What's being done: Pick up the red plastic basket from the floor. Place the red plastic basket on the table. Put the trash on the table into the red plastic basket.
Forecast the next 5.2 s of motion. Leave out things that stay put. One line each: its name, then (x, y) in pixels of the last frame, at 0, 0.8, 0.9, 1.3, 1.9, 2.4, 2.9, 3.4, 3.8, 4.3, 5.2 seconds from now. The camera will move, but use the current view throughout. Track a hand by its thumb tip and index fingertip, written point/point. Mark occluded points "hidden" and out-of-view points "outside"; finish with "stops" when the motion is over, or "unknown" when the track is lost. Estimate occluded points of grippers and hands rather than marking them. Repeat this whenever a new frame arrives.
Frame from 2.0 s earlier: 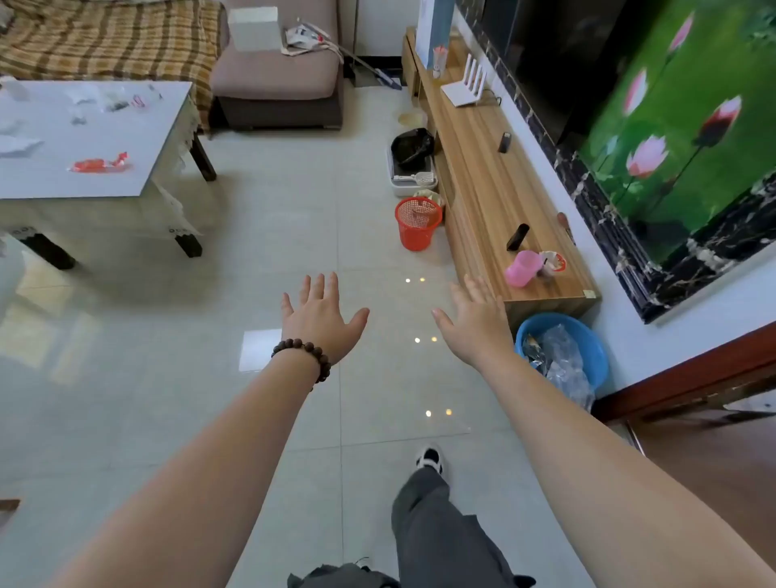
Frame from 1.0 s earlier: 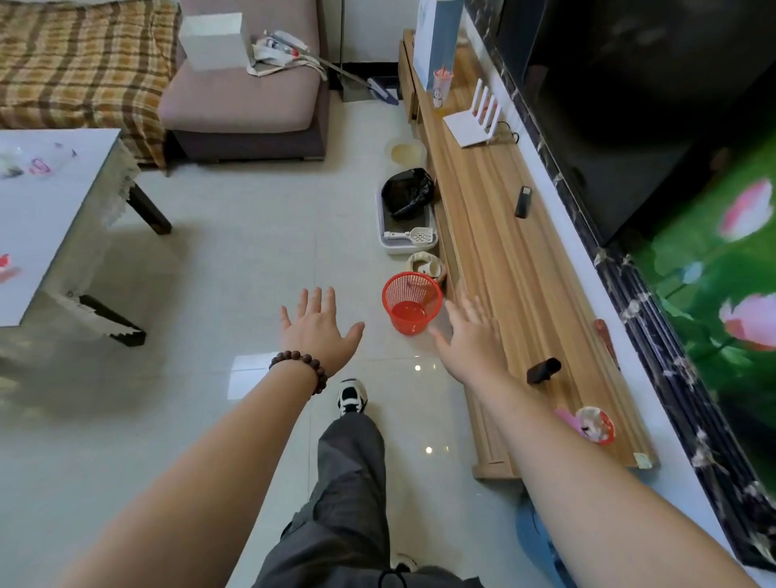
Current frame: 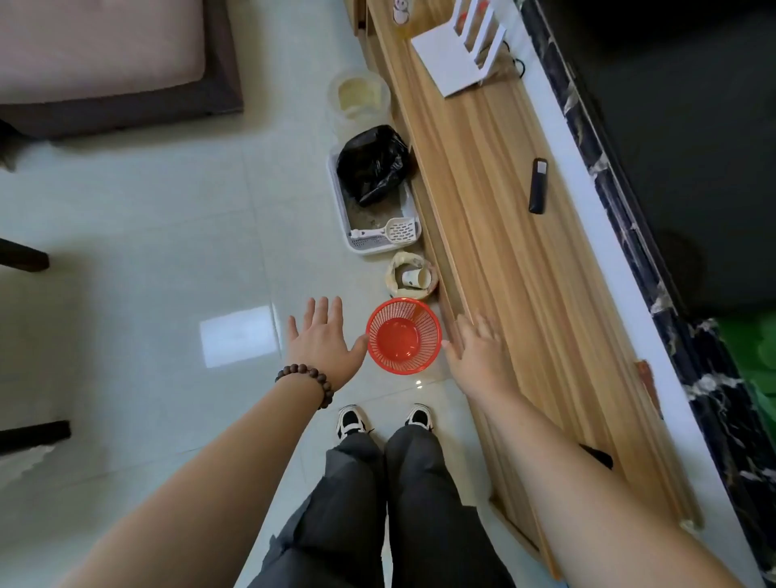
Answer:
red plastic basket: (404, 336) (402, 334) (400, 325) (395, 275) (259, 216) outside outside outside outside outside outside
left hand: (364, 329)/(333, 292) (376, 329)/(368, 324) (370, 318)/(363, 313) (338, 278)/(338, 278) (144, 269)/(154, 276) outside outside outside outside outside outside
right hand: (445, 337)/(460, 311) (426, 340)/(422, 334) (429, 331)/(423, 323) (457, 273)/(449, 255) (338, 154)/(310, 130) outside outside outside outside outside outside

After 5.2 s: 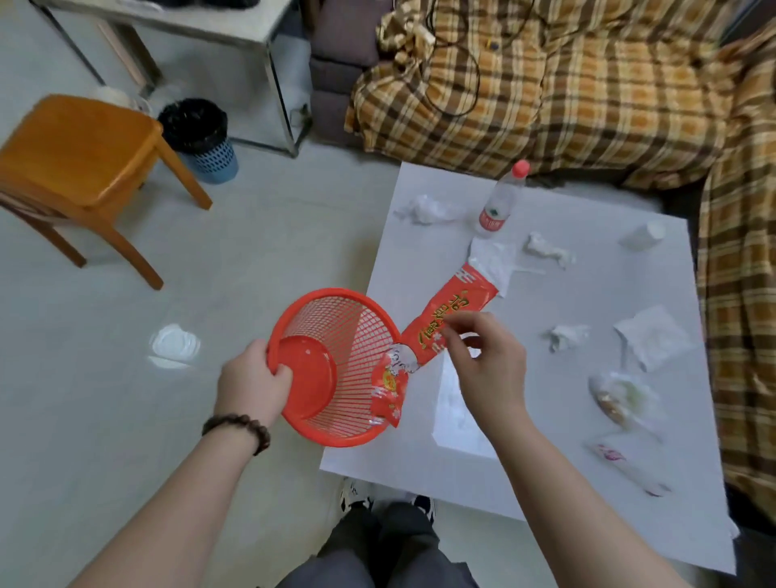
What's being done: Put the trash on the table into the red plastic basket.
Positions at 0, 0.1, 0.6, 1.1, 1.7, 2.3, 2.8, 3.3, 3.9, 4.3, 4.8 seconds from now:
red plastic basket: (333, 367) (362, 362) (435, 359) (544, 394) (571, 424) (619, 410) (631, 394) (568, 378) (584, 377) (610, 379) (536, 373)
red snack wrapper: (430, 333) (401, 335) (428, 356) (547, 389) (574, 415) (613, 417) (645, 367) (582, 354) (594, 356) (626, 350) (545, 344)
clear plastic wrapper with pink print: (629, 467) (629, 467) (629, 467) (629, 467) (620, 451) (661, 391) (617, 405) (555, 387) (563, 392) (573, 378) (510, 369)
clear plastic bag with food scraps: (626, 401) (626, 401) (626, 401) (626, 401) (626, 401) (626, 401) (626, 401) (617, 395) (673, 352) (565, 395) (528, 400)
left hand: (279, 366)/(278, 359) (300, 358)/(300, 355) (372, 347)/(373, 346) (490, 385)/(486, 372) (536, 434)/(525, 419) (581, 422)/(574, 400) (586, 404)/(590, 389) (537, 397)/(530, 378) (545, 398)/(534, 379) (557, 402)/(563, 387) (502, 399)/(498, 383)
right hand: (446, 331)/(441, 322) (420, 333)/(413, 327) (453, 376)/(456, 329) (659, 466)/(671, 432) (641, 469)/(633, 432) (672, 414)/(677, 368) (642, 401)/(647, 358) (644, 416)/(630, 396) (714, 375)/(708, 364) (602, 408)/(579, 393) (592, 363)/(580, 340)

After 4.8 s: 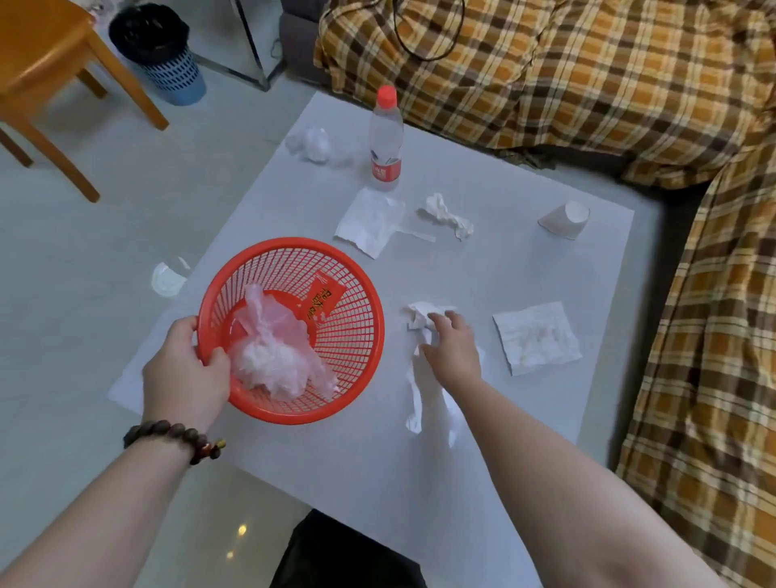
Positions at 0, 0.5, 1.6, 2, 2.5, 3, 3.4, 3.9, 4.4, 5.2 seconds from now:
red plastic basket: (291, 331) (292, 335) (431, 309) (427, 320) (447, 355) (491, 457) (593, 561) outside outside outside
red snack wrapper: (320, 299) (321, 306) (461, 284) (463, 294) (477, 334) (567, 408) (703, 570) outside outside outside
clear plastic bag with food scraps: (276, 361) (275, 368) (402, 345) (399, 354) (414, 390) (436, 451) (494, 532) outside outside (762, 167)
small crumpled white tissue: (426, 318) (421, 338) (403, 312) (405, 322) (408, 360) (404, 427) hidden hidden hidden hidden
stained white napkin: (536, 337) (536, 337) (536, 337) (523, 334) (548, 305) (467, 381) (569, 568) outside outside outside
left hand: (215, 349)/(217, 328) (223, 354)/(221, 333) (366, 311)/(361, 289) (373, 322)/(370, 301) (368, 359)/(370, 337) (380, 430)/(383, 410) (471, 521)/(479, 490) outside outside outside
right hand: (430, 346)/(430, 317) (439, 345)/(429, 340) (539, 369)/(559, 346) (540, 358)/(534, 353) (584, 349)/(574, 335) (505, 438)/(501, 397) outside outside outside outside

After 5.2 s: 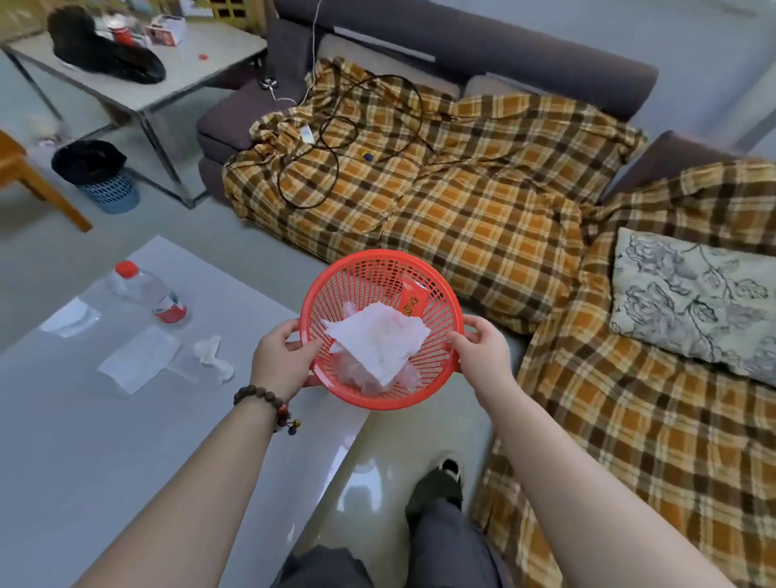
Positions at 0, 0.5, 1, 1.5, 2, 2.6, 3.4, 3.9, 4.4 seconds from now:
red plastic basket: (381, 330) (381, 209) (286, 225) (208, 305) (285, 373) (426, 352) (304, 331) (249, 327) (212, 307)
red snack wrapper: (411, 298) (390, 182) (279, 195) (171, 282) (232, 394) (406, 388) (270, 355) (217, 336) (177, 321)
clear plastic bag with food scraps: (366, 375) (390, 243) (317, 251) (254, 309) (314, 345) (417, 322) (327, 304) (276, 303) (233, 281)
stained white napkin: (377, 339) (384, 217) (299, 226) (220, 296) (287, 360) (418, 343) (335, 312) (261, 309) (214, 289)
white paper cup: (314, 376) (314, 376) (314, 376) (314, 376) (318, 375) (323, 375) (326, 354) (257, 366) (215, 338)
left hand: (321, 340)/(320, 326) (343, 240)/(345, 223) (270, 262)/(260, 258) (232, 351)/(213, 358) (350, 372)/(344, 388) (453, 319)/(468, 330) (359, 315)/(361, 334) (301, 320)/(300, 339) (254, 285)/(263, 306)
right hand: (452, 336)/(449, 322) (422, 191)/(418, 183) (312, 194)/(299, 192) (197, 253)/(185, 260) (212, 357)/(209, 371) (326, 355)/(320, 389) (329, 320)/(319, 352) (161, 285)/(121, 304) (131, 269)/(129, 283)

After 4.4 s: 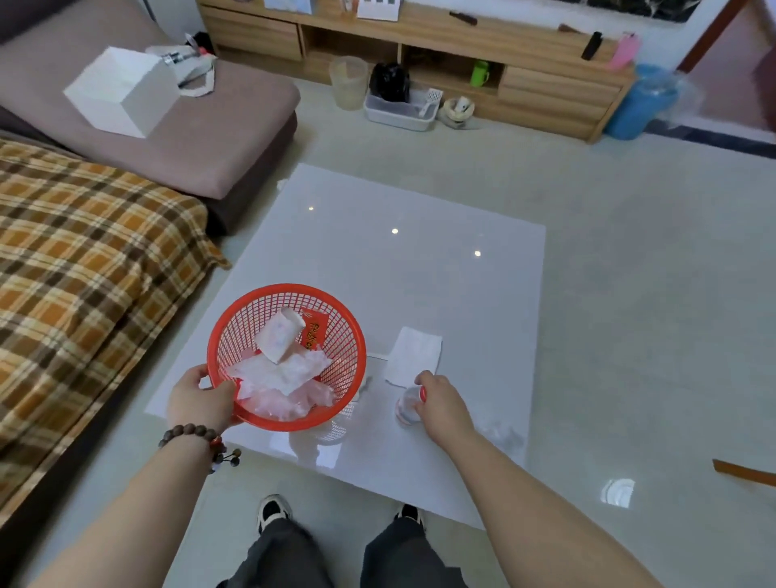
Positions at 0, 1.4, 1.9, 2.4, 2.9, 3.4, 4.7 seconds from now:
red plastic basket: (286, 356) (231, 372) (216, 378) (227, 379) (290, 353) (259, 353) (323, 346)
red snack wrapper: (313, 331) (267, 336) (259, 338) (264, 340) (278, 330) (293, 320) hidden
clear plastic bag with food scraps: (281, 402) (240, 418) (231, 416) (241, 414) (287, 392) (267, 390) (318, 384)
stained white napkin: (281, 370) (212, 405) (208, 407) (215, 409) (267, 381) (246, 381) (302, 373)
white paper cup: (280, 333) (225, 344) (224, 344) (228, 347) hidden hidden hidden
clear plastic bottle with red cap: (413, 402) (245, 370) (235, 378) (243, 379) (285, 360) (272, 355) (322, 350)
twisted white tissue: (345, 373) (345, 373) (345, 373) (334, 333) (268, 331) (258, 321) (306, 316)
thin white straw: (377, 356) (377, 356) (377, 356) (377, 356) (377, 356) (377, 356) (320, 321)
left hand: (230, 384)/(221, 366) (176, 417)/(162, 400) (165, 419)/(160, 402) (175, 414)/(162, 401) (233, 378)/(226, 364) (208, 380)/(198, 369) (270, 366)/(263, 352)
right hand: (422, 398)/(419, 384) (320, 344)/(330, 305) (351, 381)/(346, 359) (354, 338)/(347, 332) (285, 324)/(272, 308) (372, 354)/(375, 336) (314, 320)/(312, 307)

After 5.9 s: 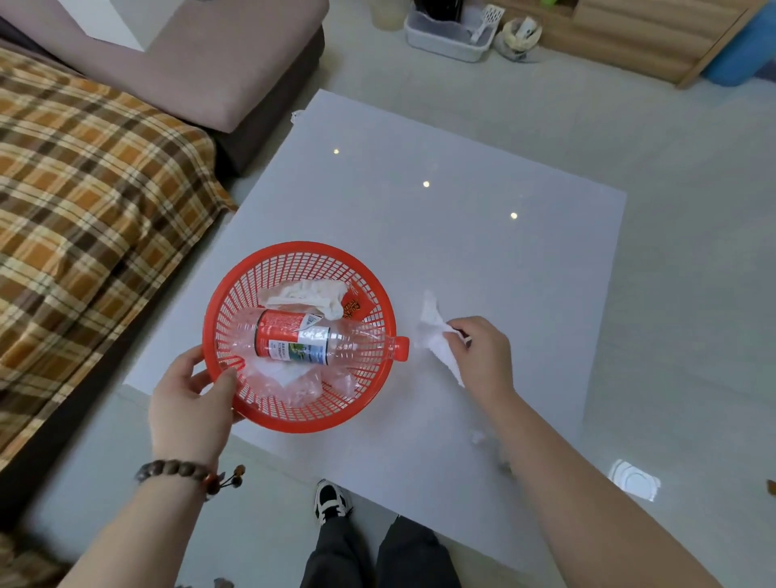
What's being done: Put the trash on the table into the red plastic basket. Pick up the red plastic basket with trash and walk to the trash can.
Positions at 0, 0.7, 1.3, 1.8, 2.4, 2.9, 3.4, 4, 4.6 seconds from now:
red plastic basket: (299, 337) (344, 350) (385, 376) (388, 421) (584, 432) (654, 471) (730, 495) outside outside
red snack wrapper: (354, 304) (402, 323) (445, 347) (442, 384) hidden hidden outside outside outside
clear plastic bottle with red cap: (315, 339) (413, 369) (443, 392) (448, 425) (716, 466) (753, 505) outside outside outside
twisted white tissue: (307, 295) (360, 301) (408, 329) (402, 370) hidden hidden outside outside outside
flat white napkin: (439, 336) (312, 356) (377, 390) (383, 437) (562, 469) (622, 522) (687, 530) outside outside
crumpled clear plastic bag: (491, 446) (491, 446) (491, 446) (499, 462) (568, 370) (599, 414) (659, 399) outside outside
left hand: (233, 364)/(219, 342) (260, 371)/(255, 343) (315, 415)/(302, 382) (333, 469)/(309, 443) (496, 470)/(482, 427) (540, 504)/(527, 451) (584, 497)/(597, 458) outside outside
right hand: (454, 334)/(447, 331) (316, 397)/(319, 343) (535, 477)/(554, 429) (526, 473)/(508, 458) (622, 404)/(606, 365) (663, 440)/(662, 359) outside outside outside

